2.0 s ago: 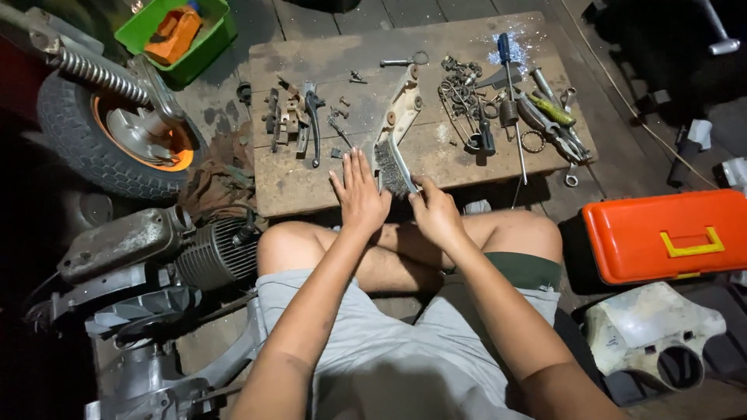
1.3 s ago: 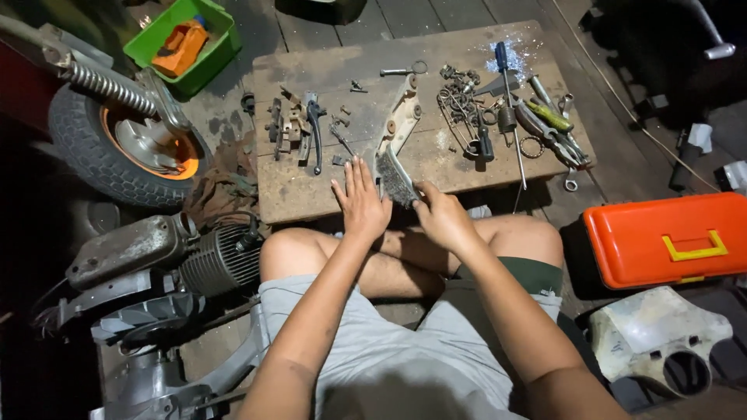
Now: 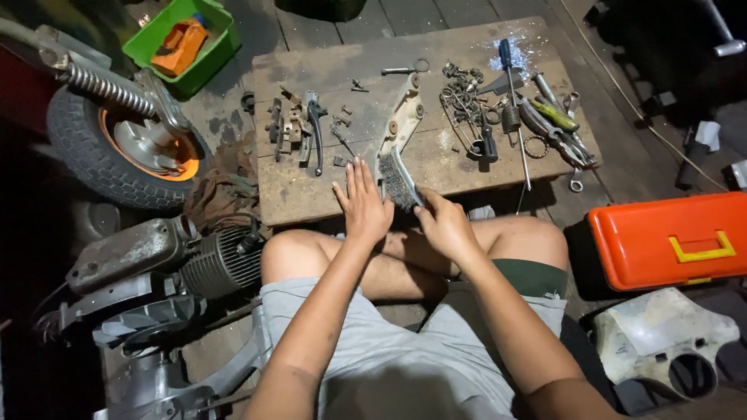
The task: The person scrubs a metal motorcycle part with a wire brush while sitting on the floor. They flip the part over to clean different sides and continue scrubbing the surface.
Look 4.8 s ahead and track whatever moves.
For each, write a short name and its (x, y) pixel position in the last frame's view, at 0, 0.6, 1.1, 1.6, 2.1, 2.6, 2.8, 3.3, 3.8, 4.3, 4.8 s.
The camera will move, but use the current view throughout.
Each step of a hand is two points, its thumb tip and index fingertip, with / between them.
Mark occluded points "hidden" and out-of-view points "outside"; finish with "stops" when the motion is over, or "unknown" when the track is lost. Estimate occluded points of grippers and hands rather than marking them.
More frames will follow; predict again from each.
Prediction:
wire brush with red handle: (406, 189) (406, 190) (405, 191) (407, 189) (409, 193) (410, 190) (410, 191) (404, 187) (433, 161) stops
right hand: (417, 211)/(418, 193) (417, 212)/(418, 194) (418, 215)/(418, 197) (418, 207)/(419, 190) (425, 218)/(425, 200) (426, 210)/(423, 192) (428, 213)/(424, 196) (415, 206)/(415, 189) (432, 186)/(441, 164) stops

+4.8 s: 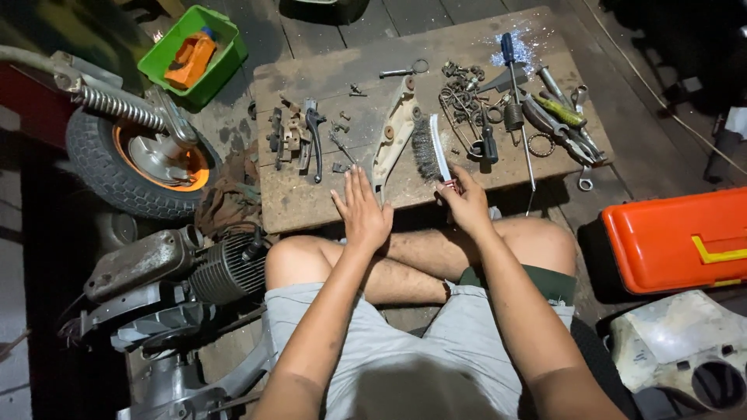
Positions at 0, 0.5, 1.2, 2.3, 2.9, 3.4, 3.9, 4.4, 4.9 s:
off-white metal motorcycle bracket: (393, 134) (393, 135) (393, 134) (385, 128) (345, 123) (327, 168) (335, 176) (377, 206) (377, 181)
left hand: (387, 207)/(362, 171) (386, 207)/(361, 170) (386, 207)/(361, 170) (402, 116)/(376, 109) (333, 86)/(330, 97) (269, 178)/(292, 171) (262, 217)/(300, 177) (329, 208)/(352, 205) (373, 213)/(376, 212)

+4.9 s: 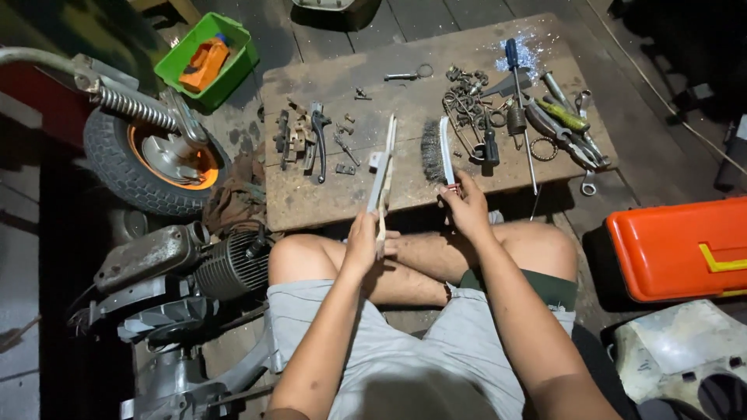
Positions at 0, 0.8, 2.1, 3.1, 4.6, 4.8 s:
wire brush with red handle: (442, 161) (419, 175) (398, 163) (405, 151) stops
off-white metal motorcycle bracket: (382, 181) (380, 136) (374, 127) stops
left hand: (377, 211)/(379, 211) (372, 166)/(365, 186) (372, 153)/(368, 139) (376, 151)/(371, 139) stops
right hand: (435, 190)/(449, 171) (424, 206)/(428, 179) (408, 188)/(408, 169) (416, 175)/(416, 156) (408, 172)/(410, 156) (418, 168)/(419, 152)

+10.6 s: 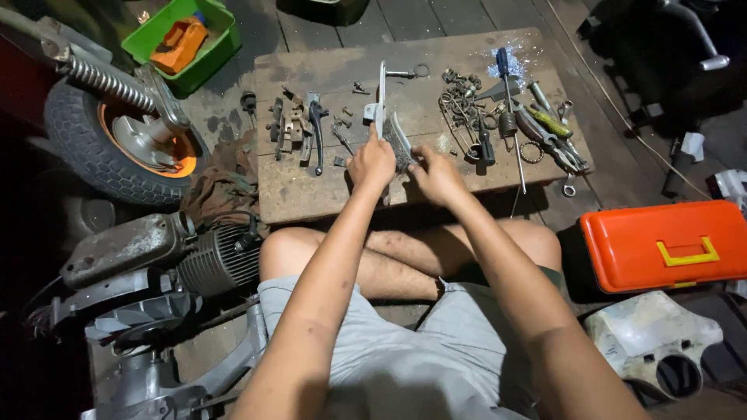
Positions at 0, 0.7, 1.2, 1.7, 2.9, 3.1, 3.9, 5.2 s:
wire brush with red handle: (404, 148) (406, 139) (406, 144) (411, 143) (409, 144) (410, 136) (408, 134) (411, 143)
right hand: (413, 170)/(413, 155) (410, 161)/(414, 147) (415, 167)/(416, 152) (426, 161)/(425, 148) (420, 168)/(421, 154) (421, 155)/(422, 141) (422, 155)/(421, 142) (422, 166)/(423, 152)

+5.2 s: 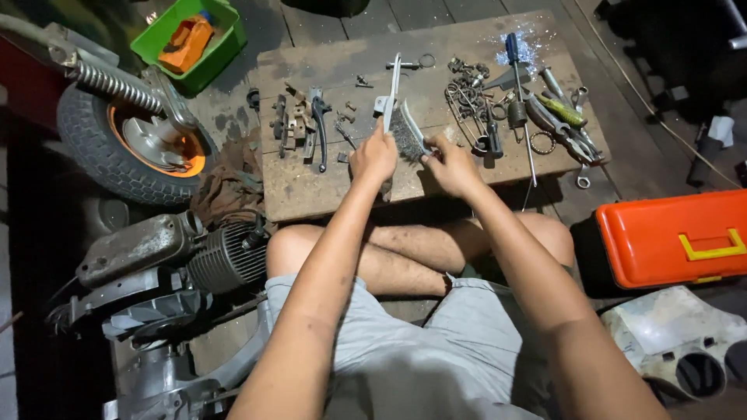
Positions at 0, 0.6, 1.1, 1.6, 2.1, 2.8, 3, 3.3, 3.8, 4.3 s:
wire brush with red handle: (414, 136) (422, 129) (420, 126) (412, 140) (413, 140) (427, 127) (412, 148) (414, 133) (413, 143) (412, 147)
right hand: (426, 159)/(427, 145) (434, 148)/(434, 136) (429, 147)/(430, 134) (421, 163)/(423, 150) (420, 164)/(423, 151) (434, 150)/(437, 137) (420, 172)/(423, 160) (419, 156)/(423, 143) (422, 166)/(425, 152) (421, 174)/(423, 159)

